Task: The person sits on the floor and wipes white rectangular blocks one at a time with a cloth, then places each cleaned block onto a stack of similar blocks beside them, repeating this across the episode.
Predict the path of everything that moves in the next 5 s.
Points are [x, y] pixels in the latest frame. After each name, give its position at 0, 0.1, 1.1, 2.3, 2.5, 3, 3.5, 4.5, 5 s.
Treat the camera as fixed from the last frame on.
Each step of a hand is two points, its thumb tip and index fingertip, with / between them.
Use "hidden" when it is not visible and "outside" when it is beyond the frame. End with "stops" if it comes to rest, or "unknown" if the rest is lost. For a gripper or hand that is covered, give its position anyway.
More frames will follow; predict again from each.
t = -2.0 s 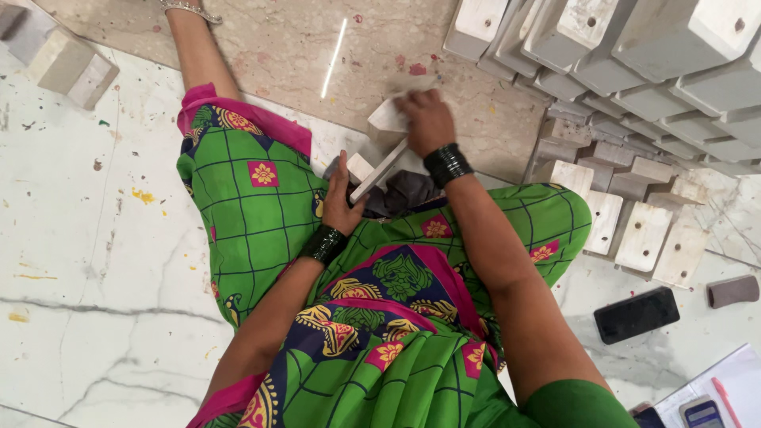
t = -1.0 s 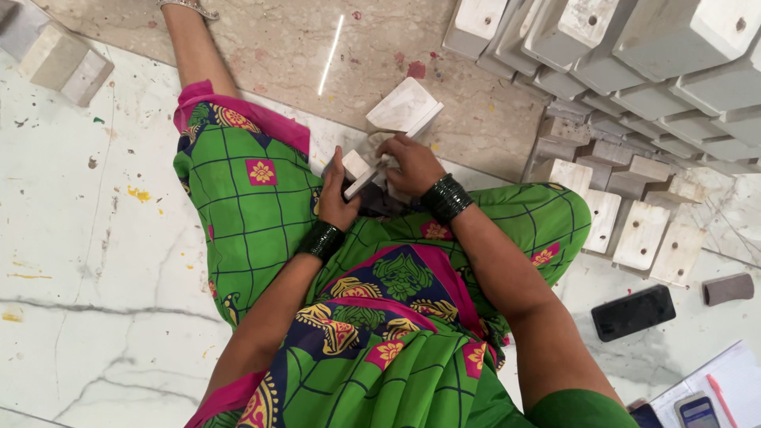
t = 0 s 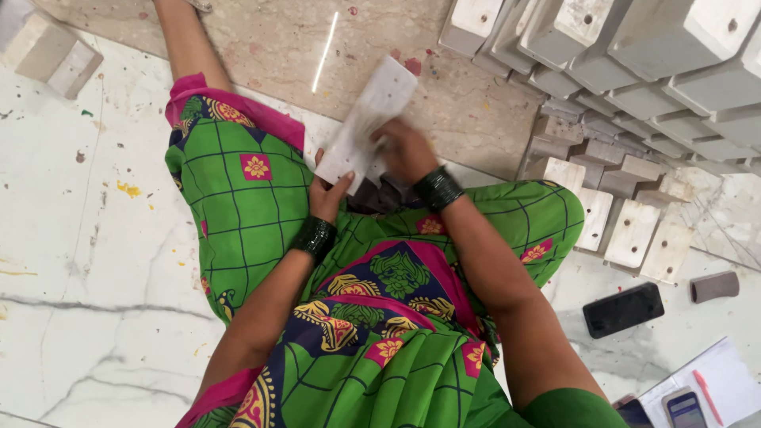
white stepped block with holes (first): [366, 125] [362, 120] [369, 127] [383, 134] [384, 129] [400, 85] [359, 134] [368, 115] [372, 116]
beige wiping cloth: [378, 133] [349, 154] [363, 124] [425, 127] [424, 124] [444, 57] [390, 112] [424, 95] [382, 99]
left hand: [351, 176]/[325, 147] [345, 173]/[327, 150] [352, 178]/[328, 145] [362, 191]/[339, 148] [358, 188]/[338, 146] [375, 193]/[341, 146] [378, 204]/[325, 158] [385, 147]/[335, 93] [403, 140]/[359, 79]
right hand: [387, 150]/[377, 140] [371, 172]/[356, 164] [375, 147]/[357, 131] [433, 75]/[428, 77] [423, 84]/[427, 78] [398, 111]/[424, 88] [360, 173]/[374, 149] [443, 128]/[451, 83] [386, 122]/[383, 85]

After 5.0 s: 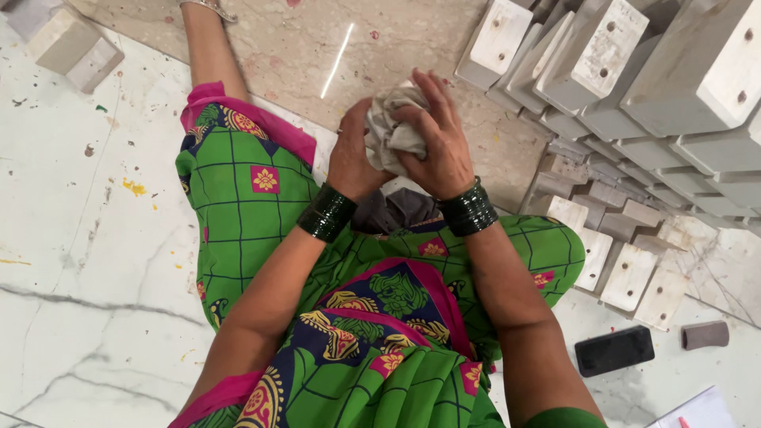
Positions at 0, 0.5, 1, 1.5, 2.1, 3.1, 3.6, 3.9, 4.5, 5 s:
white stepped block with holes (first): [383, 137] [419, 157] [413, 158] [384, 157] [350, 157] [343, 173] [342, 171] [341, 169] [364, 159] [367, 157]
beige wiping cloth: [396, 125] [470, 112] [458, 118] [435, 134] [406, 150] [411, 159] [439, 150] stops
left hand: [411, 163]/[373, 100] [411, 193]/[403, 128] [403, 191]/[393, 127] [383, 192]/[355, 127] [351, 194]/[314, 136] [343, 215]/[289, 179] [346, 212]/[295, 176] [344, 209]/[292, 173] [364, 208]/[345, 173] [351, 207]/[349, 176]
right hand: [396, 145]/[397, 110] [458, 117]/[468, 104] [441, 115]/[451, 106] [426, 126]/[436, 112] [395, 141]/[397, 128] [408, 151]/[416, 120] [377, 172]/[381, 134] [376, 177]/[379, 139] [400, 161]/[384, 138] [376, 169]/[391, 135]

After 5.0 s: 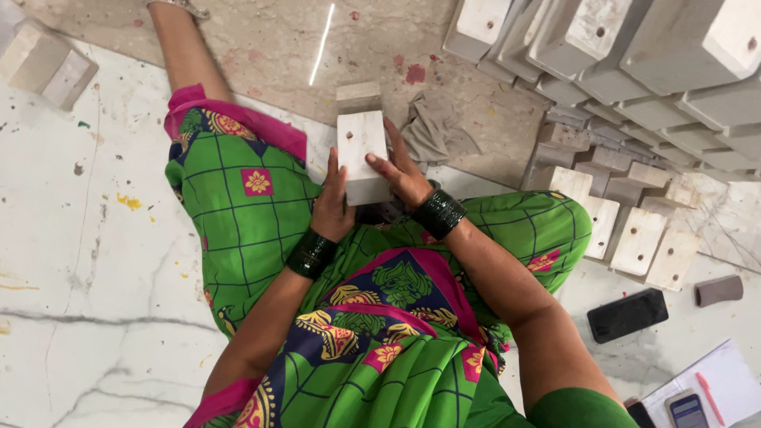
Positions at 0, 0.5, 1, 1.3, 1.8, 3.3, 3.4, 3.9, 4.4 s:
white stepped block with holes (first): [361, 145] [355, 145] [357, 146] [361, 139] [480, 7] [481, 27] stops
beige wiping cloth: [435, 130] [435, 130] [435, 130] [435, 130] [435, 130] [435, 124] [430, 128] [383, 150] [383, 150]
left hand: [351, 197]/[345, 166] [358, 202]/[311, 163] [359, 209]/[337, 170] [357, 208]/[337, 164] [370, 213]/[376, 193] [372, 203]/[379, 187] [372, 202]/[380, 186] [366, 200]/[367, 172] [372, 209]/[379, 168]
right hand: [371, 156]/[384, 120] [366, 161]/[379, 119] [341, 196]/[353, 134] [358, 180]/[363, 121] [447, 22]/outside [444, 99]/[452, 62] [419, 124]/[435, 80] [398, 128]/[393, 97] [466, 103]/[472, 83]

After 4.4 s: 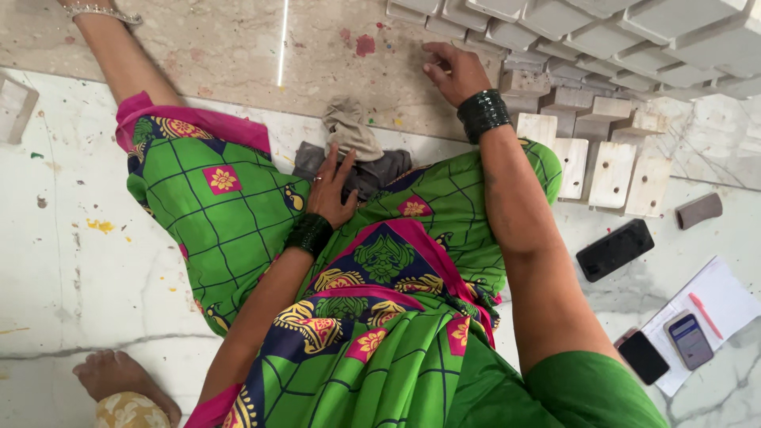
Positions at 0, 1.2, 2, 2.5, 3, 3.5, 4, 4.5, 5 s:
beige wiping cloth: [350, 130] [350, 130] [350, 130] [350, 130] [350, 130] [350, 130] [350, 130] [355, 134] [375, 75]
white stepped block with holes (second): [529, 109] [486, 103] [465, 116] [384, 54] [350, 83] [320, 130] stops
left hand: [354, 194]/[352, 151] [352, 185]/[346, 144] [350, 180]/[346, 142] [349, 181]/[349, 150] [351, 180]/[335, 144] [343, 186]/[316, 158] [320, 197]/[331, 180] [297, 180]/[330, 170] [302, 176]/[328, 171]
right hand: [427, 70]/[429, 49] [462, 89]/[472, 64] [404, 125]/[393, 94] [395, 66]/[414, 17] [365, 109]/[358, 71] [333, 184]/[313, 175] [330, 196]/[320, 189] [362, 148]/[351, 104] [392, 70]/[394, 53]

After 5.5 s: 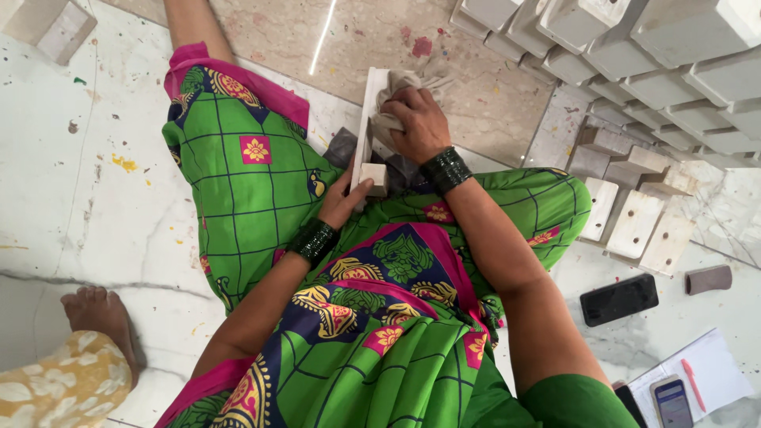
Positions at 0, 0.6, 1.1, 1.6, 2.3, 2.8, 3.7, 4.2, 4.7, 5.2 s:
beige wiping cloth: [407, 97] [440, 78] [446, 81] [427, 103] [401, 103] [395, 102] [414, 107] [398, 106] [420, 91] [417, 88]
white stepped block with holes (second): [378, 131] [399, 139] [386, 137] [372, 130] [363, 124] [364, 123] [370, 123] [370, 122] [376, 126] [379, 128]
left hand: [369, 181]/[358, 153] [372, 183]/[368, 155] [347, 164]/[364, 165] [324, 154]/[366, 158] [319, 152]/[360, 152] [318, 152]/[359, 152] [324, 153]/[360, 158] [325, 152]/[361, 157] [334, 154]/[363, 161] [340, 157]/[365, 161]
right hand: [396, 126]/[387, 109] [443, 81]/[449, 65] [444, 70]/[454, 62] [426, 75]/[445, 62] [403, 110]/[401, 92] [391, 117]/[391, 94] [427, 98]/[425, 81] [401, 109]/[394, 88] [422, 96]/[417, 78] [418, 98]/[411, 78]

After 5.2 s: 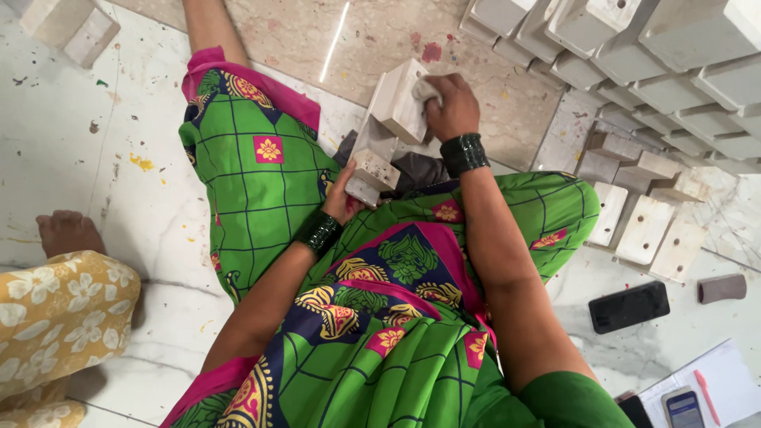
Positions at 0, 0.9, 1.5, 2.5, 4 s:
beige wiping cloth: [426, 93] [436, 89] [465, 111] stops
right hand: [426, 103]/[420, 83] [440, 95]/[437, 74] [384, 99]/[402, 56] [363, 120]/[374, 71] [400, 82]/[425, 45]

